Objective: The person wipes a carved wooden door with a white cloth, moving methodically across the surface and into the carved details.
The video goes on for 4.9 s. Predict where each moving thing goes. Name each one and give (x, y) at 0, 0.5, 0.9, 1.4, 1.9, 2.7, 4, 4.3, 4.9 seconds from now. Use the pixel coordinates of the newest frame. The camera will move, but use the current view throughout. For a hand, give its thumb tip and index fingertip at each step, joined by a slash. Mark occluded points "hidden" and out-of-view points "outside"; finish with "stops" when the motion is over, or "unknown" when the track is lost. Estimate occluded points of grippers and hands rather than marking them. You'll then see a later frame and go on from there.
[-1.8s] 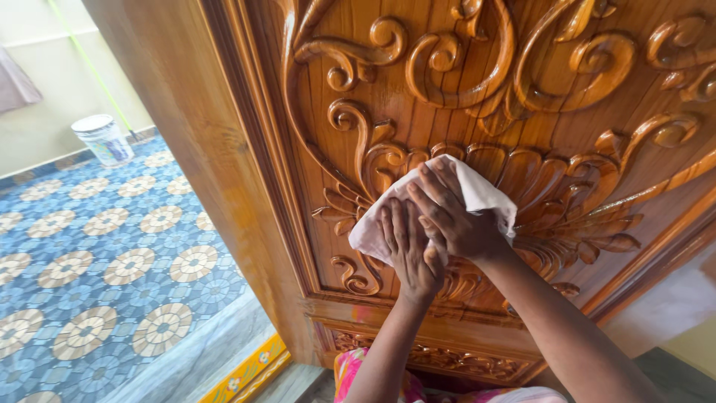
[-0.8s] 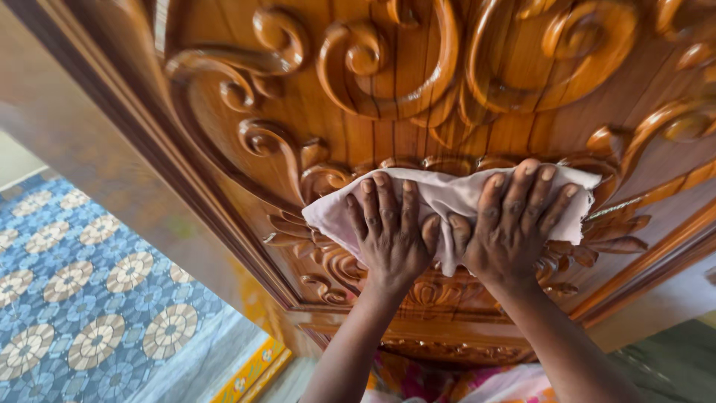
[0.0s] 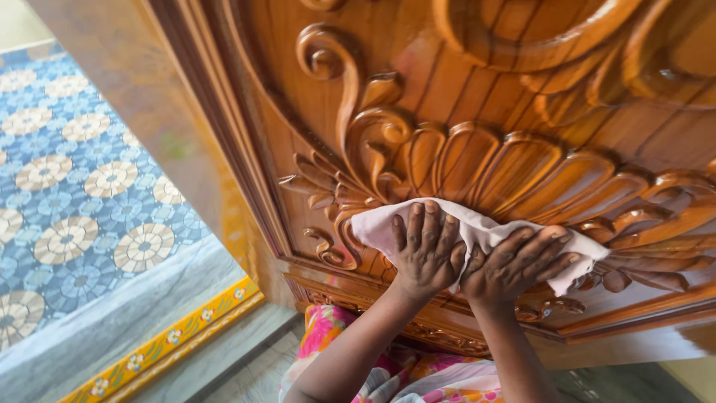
white cloth: (474, 241) (446, 249) (440, 260) (434, 290) (425, 307) (340, 278) (435, 312) (497, 332) (475, 324)
left hand: (459, 247)/(447, 211) (434, 254)/(422, 225) (431, 264)/(418, 238) (428, 290)/(420, 269) (423, 307)/(415, 284) (339, 290)/(334, 275) (418, 322)/(411, 296) (485, 353)/(488, 318) (452, 339)/(463, 309)
right hand: (481, 242)/(533, 226) (446, 253)/(486, 237) (444, 264)/(474, 246) (436, 292)/(463, 272) (432, 326)/(449, 303) (350, 313)/(347, 285) (451, 326)/(461, 305) (501, 343)/(516, 323) (487, 334)/(504, 319)

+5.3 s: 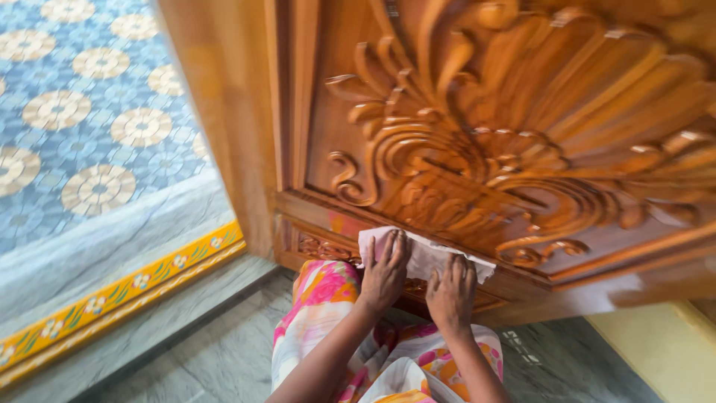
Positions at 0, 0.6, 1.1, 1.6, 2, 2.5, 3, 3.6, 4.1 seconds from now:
white cloth: (425, 257) (315, 214) (412, 243) (523, 283) (481, 269) (351, 225) (336, 213) (448, 253) (521, 279)
left hand: (402, 267)/(407, 238) (317, 215)/(299, 192) (408, 244)/(394, 218) (508, 301)/(516, 271) (458, 282)/(467, 253) (339, 225)/(329, 200) (329, 212)/(312, 190) (436, 264)/(431, 238) (511, 305)/(524, 282)
right hand: (433, 271)/(454, 251) (335, 236)/(348, 208) (430, 258)/(445, 235) (538, 297)/(555, 283) (500, 283)/(520, 271) (366, 243)/(383, 220) (348, 232)/(361, 206) (463, 265)/(472, 252) (534, 294)/(545, 282)

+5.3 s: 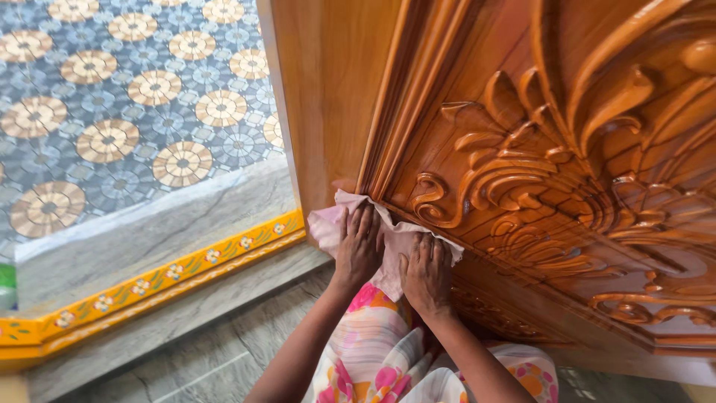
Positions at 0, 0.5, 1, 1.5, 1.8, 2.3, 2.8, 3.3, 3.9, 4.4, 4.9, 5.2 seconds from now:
white cloth: (386, 238) (434, 247) (530, 300) (583, 314) (559, 313) (495, 285) (433, 265) (494, 292) (597, 317) (527, 294) (417, 249) (402, 242)
left hand: (382, 233)/(375, 209) (418, 245)/(409, 215) (508, 310)/(512, 282) (561, 335)/(585, 316) (531, 322)/(548, 298) (460, 289)/(466, 265) (410, 260)/(406, 234) (478, 300)/(472, 270) (577, 335)/(585, 305) (498, 297)/(501, 272) (395, 249)/(388, 222) (384, 246)/(373, 217)
right hand: (401, 254)/(420, 232) (454, 264)/(465, 243) (548, 309)/(560, 298) (576, 325)/(595, 311) (572, 325)/(588, 313) (515, 297)/(528, 291) (452, 288)/(471, 263) (504, 310)/(525, 292) (605, 324)/(619, 315) (547, 308)/(567, 297) (433, 275)/(443, 261) (417, 270)/(434, 244)

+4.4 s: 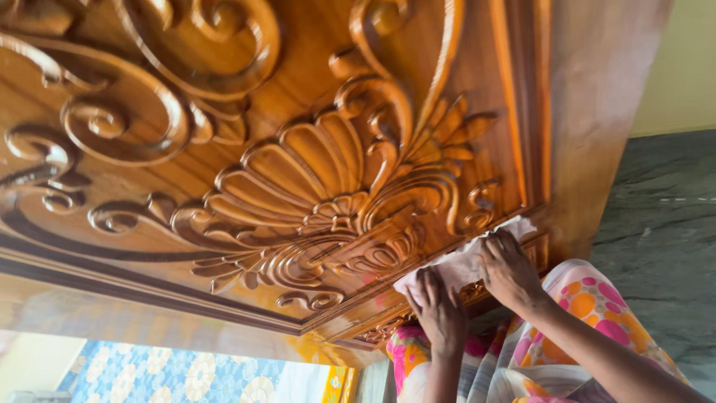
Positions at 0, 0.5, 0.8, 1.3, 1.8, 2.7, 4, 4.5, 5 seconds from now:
white cloth: (462, 264) (370, 319) (362, 323) (406, 298) (512, 231) (464, 261) (410, 288) (526, 224) (521, 235)
left hand: (452, 286)/(432, 269) (361, 333)/(337, 323) (359, 335)/(331, 327) (407, 314)/(375, 304) (524, 257)/(495, 236) (451, 282)/(432, 265) (404, 304)/(374, 293) (528, 254)/(502, 231) (515, 263)/(500, 237)
right hand: (481, 259)/(483, 235) (392, 326)/(391, 307) (387, 331)/(376, 303) (430, 305)/(424, 283) (519, 240)/(514, 220) (486, 259)/(486, 243) (437, 292)/(428, 265) (541, 218)/(539, 205) (533, 228)/(535, 212)

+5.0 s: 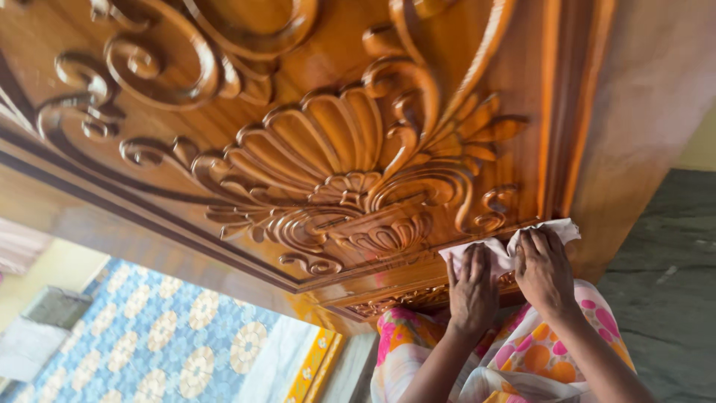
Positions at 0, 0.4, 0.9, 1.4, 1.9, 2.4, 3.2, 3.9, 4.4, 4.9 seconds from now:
white cloth: (506, 251) (427, 267) (354, 284) (361, 281) (442, 254) (519, 232) (346, 287) (348, 281) (449, 247) (519, 222)
left hand: (496, 277)/(485, 249) (412, 288)/(397, 271) (343, 295)/(323, 282) (357, 289)/(329, 279) (447, 271)/(426, 248) (514, 260)/(498, 226) (341, 301)/(321, 286) (346, 285)/(324, 277) (464, 264)/(441, 240) (538, 252)/(530, 222)
right hand: (519, 247)/(524, 232) (441, 265)/(451, 244) (374, 295)/(370, 266) (384, 288)/(376, 261) (457, 259)/(457, 233) (536, 231)/(544, 205) (365, 299)/(359, 272) (366, 288)/(357, 264) (464, 247)/(458, 229) (534, 230)/(529, 209)

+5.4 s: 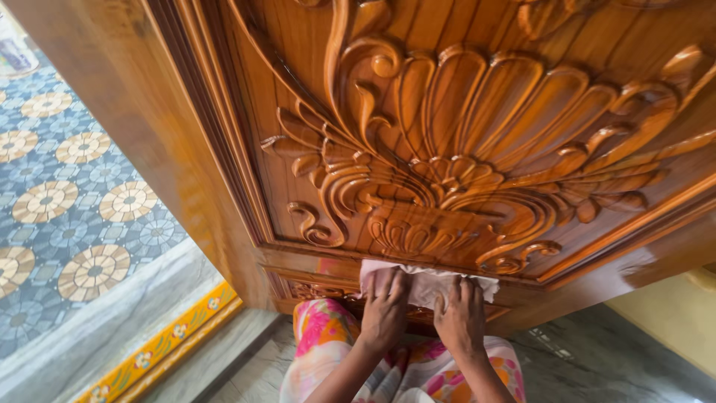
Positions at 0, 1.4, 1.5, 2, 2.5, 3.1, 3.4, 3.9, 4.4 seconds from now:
white cloth: (427, 287) (352, 276) (367, 281) (468, 290) (459, 285) (390, 280) (355, 279) (368, 287) (448, 288)
left hand: (406, 305)/(407, 275) (349, 289)/(334, 265) (366, 293)/(352, 269) (468, 318)/(473, 288) (452, 308)/(462, 281) (367, 290)/(367, 264) (334, 282)/(327, 256) (362, 295)/(349, 264) (444, 310)/(447, 281)
right hand: (438, 294)/(458, 274) (369, 293)/(374, 267) (382, 289)/(389, 269) (469, 291)/(477, 270) (460, 286)/(466, 275) (411, 281)/(420, 270) (372, 286)/(385, 263) (386, 292)/(396, 268) (457, 296)/(463, 278)

